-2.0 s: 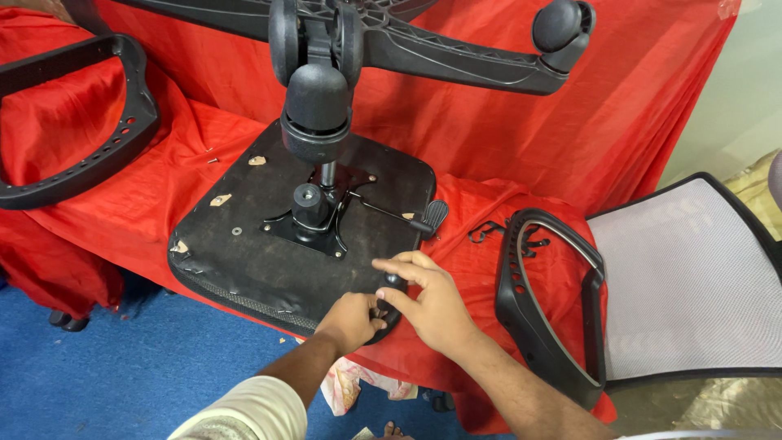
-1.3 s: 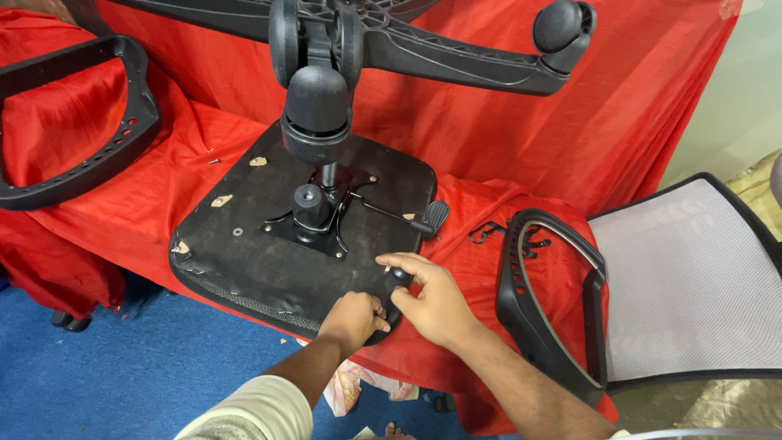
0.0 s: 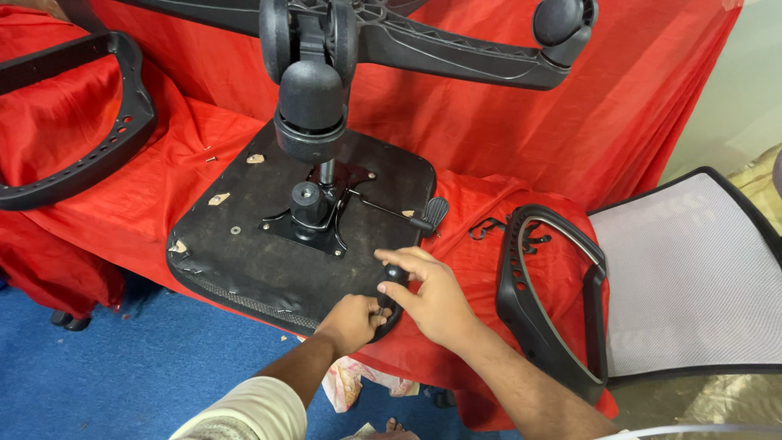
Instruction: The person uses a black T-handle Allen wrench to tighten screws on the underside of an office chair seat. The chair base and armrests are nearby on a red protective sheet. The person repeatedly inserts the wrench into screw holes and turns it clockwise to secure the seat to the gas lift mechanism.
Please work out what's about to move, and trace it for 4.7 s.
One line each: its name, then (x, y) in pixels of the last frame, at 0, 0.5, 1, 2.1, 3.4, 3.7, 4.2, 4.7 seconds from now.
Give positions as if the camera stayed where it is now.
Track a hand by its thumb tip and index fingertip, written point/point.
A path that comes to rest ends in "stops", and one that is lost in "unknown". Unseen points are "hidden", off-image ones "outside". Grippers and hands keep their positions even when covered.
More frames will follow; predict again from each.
left hand: (384, 319)/(386, 316) (386, 328)/(380, 317) (383, 320)/(387, 319) (390, 320)/(389, 318) (371, 314)/(380, 306) (365, 317)/(382, 305) (370, 322)/(385, 311) (369, 321)/(387, 311)
right hand: (384, 290)/(376, 257) (388, 292)/(380, 254) (381, 297)/(373, 269) (382, 295)/(376, 277) (388, 288)/(378, 260) (381, 291)/(378, 267) stops

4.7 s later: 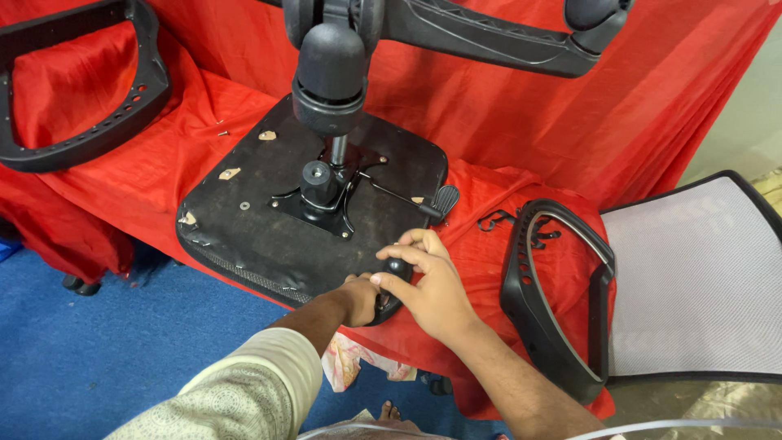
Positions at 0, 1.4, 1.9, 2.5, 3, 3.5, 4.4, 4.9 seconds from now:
black-handled screwdriver-style wrench: (395, 271) (396, 267) (404, 257) (406, 255) (399, 260) (386, 267) (390, 267) (395, 274)
left hand: (372, 311)/(390, 302) (379, 320)/(382, 311) (387, 313)/(385, 309) (387, 303)/(380, 303) (383, 307)/(377, 304) (384, 293)/(385, 296) (381, 298)/(384, 286) (384, 298)/(392, 285)
right hand: (380, 283)/(380, 258) (390, 283)/(384, 251) (395, 268)/(396, 232) (400, 264)/(401, 225) (392, 273)/(394, 236) (375, 272)/(373, 244) (373, 272)/(379, 247) (375, 276)/(379, 256)

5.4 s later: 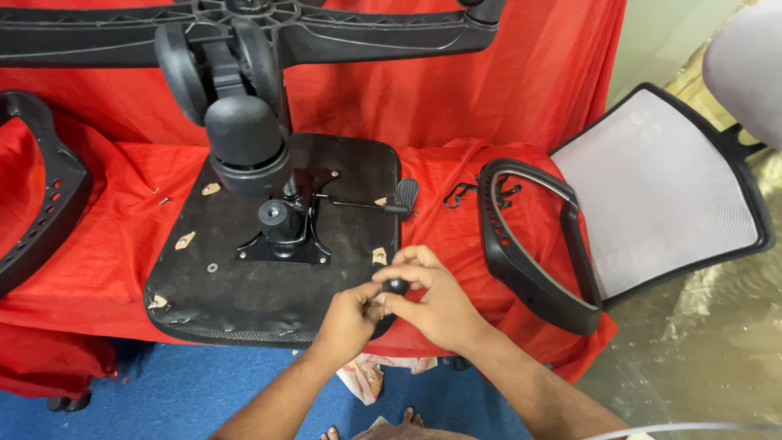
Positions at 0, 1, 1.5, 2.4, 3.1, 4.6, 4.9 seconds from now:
left hand: (391, 309)/(397, 296) (404, 300)/(404, 279) (408, 295)/(403, 284) (415, 306)/(409, 289) (398, 321)/(388, 310) (389, 317)/(391, 303) (382, 311)/(390, 296)
right hand: (388, 303)/(380, 279) (402, 301)/(384, 279) (411, 291)/(393, 268) (403, 297)/(388, 263) (391, 302)/(379, 269) (386, 297)/(377, 265) (383, 302)/(375, 271)

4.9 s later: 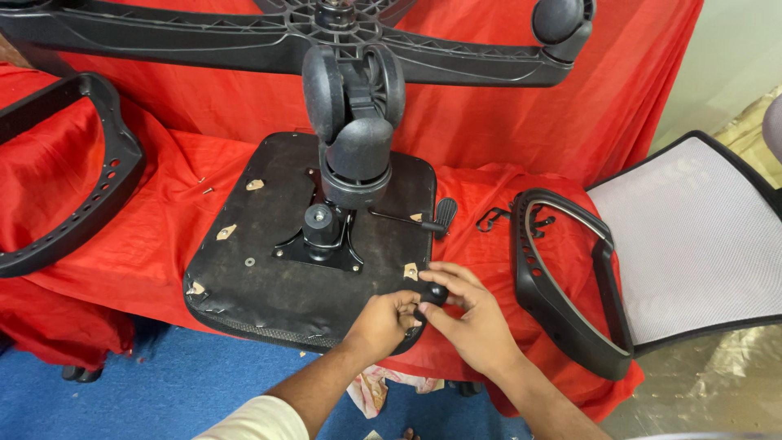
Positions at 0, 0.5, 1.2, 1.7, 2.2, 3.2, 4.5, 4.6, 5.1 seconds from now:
left hand: (414, 319)/(424, 305) (416, 323)/(415, 317) (425, 331)/(416, 318) (429, 328)/(420, 310) (431, 329)/(419, 314) (430, 324)/(426, 302) (399, 328)/(409, 324) stops
right hand: (426, 309)/(421, 278) (422, 311)/(413, 279) (416, 306)/(410, 279) (417, 304)/(410, 273) (418, 306)/(413, 277) (429, 308)/(419, 273) (418, 305)/(413, 286) (421, 304)/(415, 276) (409, 312)/(406, 290)

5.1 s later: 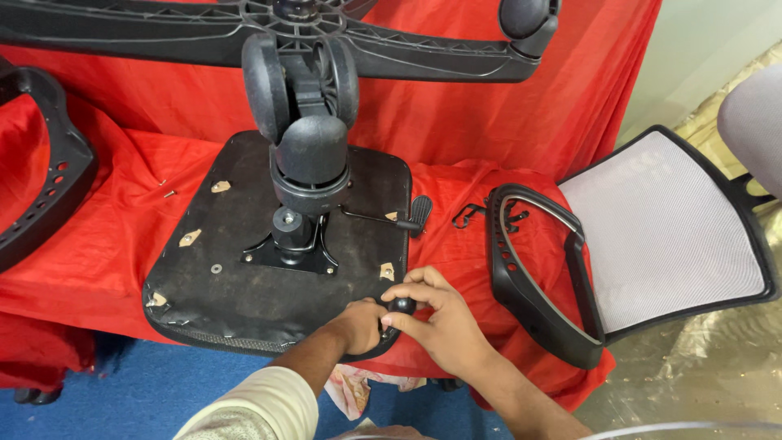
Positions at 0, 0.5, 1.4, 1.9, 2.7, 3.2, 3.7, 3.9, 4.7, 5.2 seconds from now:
black-handled screwdriver-style wrench: (400, 307) (404, 302) (408, 295) (403, 309) (412, 295) (413, 294) (435, 289) (438, 291) (444, 293) (438, 289)
left hand: (381, 331)/(387, 328) (384, 331)/(395, 320) (390, 323)/(385, 314) (388, 319)/(388, 325) (386, 325)/(390, 321) (382, 324)/(385, 318) (377, 322)/(382, 321) (378, 320)/(383, 316) (374, 311)/(382, 308) (375, 311)/(383, 308)
right hand: (387, 323)/(384, 300) (398, 319)/(392, 292) (402, 310)/(393, 278) (395, 322)/(386, 294) (405, 308)/(396, 279) (401, 310)/(403, 281) (429, 297)/(435, 267) (432, 299)/(439, 271) (439, 301)/(451, 274) (428, 295)/(442, 272)

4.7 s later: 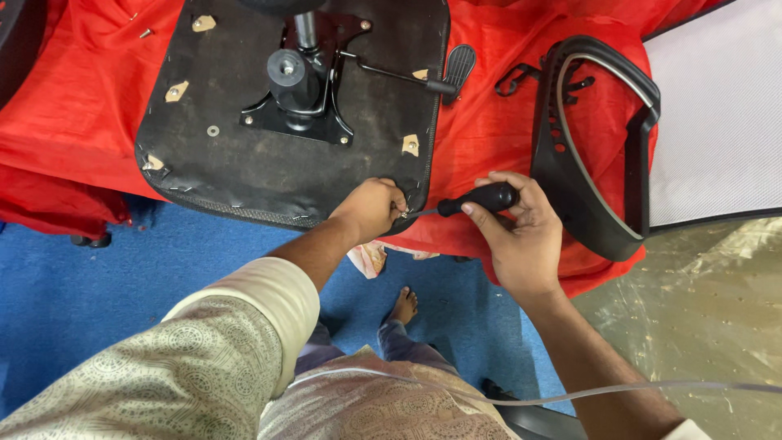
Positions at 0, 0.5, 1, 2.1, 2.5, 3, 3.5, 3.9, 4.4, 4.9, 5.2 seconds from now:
black-handled screwdriver-style wrench: (478, 199) (471, 195) (463, 192) (426, 195) (404, 201) (420, 198) (416, 206) (434, 194) (420, 192) (415, 197) (407, 202)
right hand: (470, 209)/(489, 178) (458, 200)/(479, 175) (446, 196)/(467, 174) (406, 208)/(409, 183) (398, 222)/(388, 181) (415, 213)/(409, 176) (411, 223)/(403, 191) (427, 210)/(425, 175) (411, 205)/(412, 161) (397, 211)/(399, 169) (397, 213)/(387, 187)

